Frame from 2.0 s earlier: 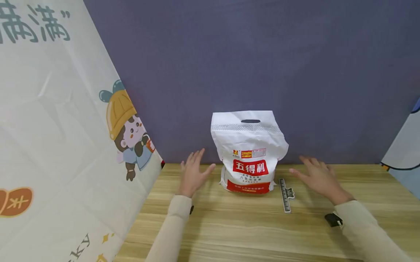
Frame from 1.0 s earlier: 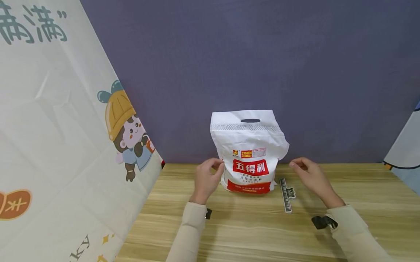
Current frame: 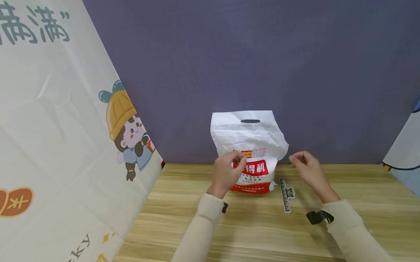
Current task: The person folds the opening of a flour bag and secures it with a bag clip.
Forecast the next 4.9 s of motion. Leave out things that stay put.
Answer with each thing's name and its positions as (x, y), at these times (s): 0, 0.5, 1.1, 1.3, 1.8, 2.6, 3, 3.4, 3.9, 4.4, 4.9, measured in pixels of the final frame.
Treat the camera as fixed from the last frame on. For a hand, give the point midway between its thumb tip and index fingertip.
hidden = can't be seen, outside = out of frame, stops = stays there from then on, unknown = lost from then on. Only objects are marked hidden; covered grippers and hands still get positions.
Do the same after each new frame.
left hand: (248, 159) (257, 154) (265, 145) (267, 142) (264, 126) (268, 114) stops
right hand: (295, 158) (293, 154) (292, 151) (292, 151) (290, 150) (286, 149) stops

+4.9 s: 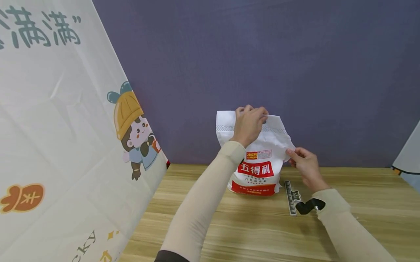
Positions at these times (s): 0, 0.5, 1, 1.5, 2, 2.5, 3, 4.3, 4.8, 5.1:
left hand: (271, 116) (271, 116) (271, 115) (270, 115) (269, 115) (268, 115) (267, 115) (263, 120) (268, 122) (274, 128)

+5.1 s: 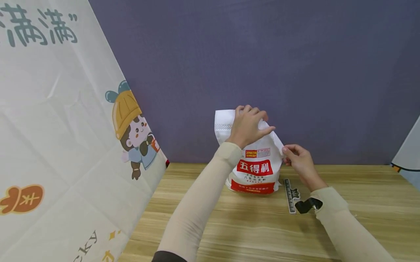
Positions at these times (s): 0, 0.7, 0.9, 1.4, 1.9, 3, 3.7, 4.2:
left hand: (273, 124) (273, 127) (274, 124) (274, 125) (270, 125) (264, 124) stops
right hand: (287, 148) (286, 147) (287, 145) (291, 148) (291, 152) (290, 155) (291, 157) (295, 164)

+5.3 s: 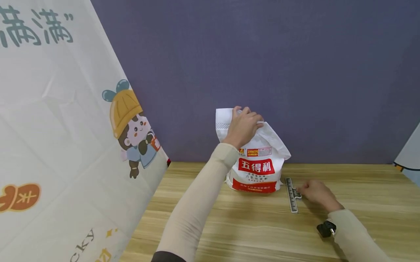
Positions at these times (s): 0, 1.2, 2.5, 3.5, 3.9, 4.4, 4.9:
metal bag clip: (293, 194) (298, 196) (301, 173) (297, 163) (292, 158) (289, 150) (287, 145)
right hand: (305, 193) (306, 192) (311, 170) (309, 160) (306, 155) (302, 147) (300, 141)

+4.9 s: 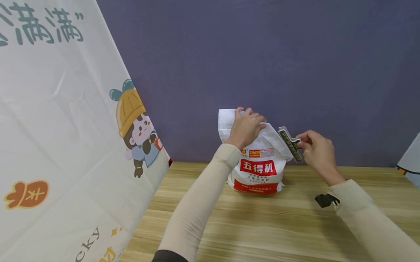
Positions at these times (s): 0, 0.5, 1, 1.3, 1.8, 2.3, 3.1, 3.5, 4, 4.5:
metal bag clip: (291, 144) (287, 141) (282, 142) (279, 141) stops
right hand: (304, 140) (299, 135) (293, 136) (290, 136) (287, 136) (286, 135) (286, 135) (285, 136) (290, 141) unknown

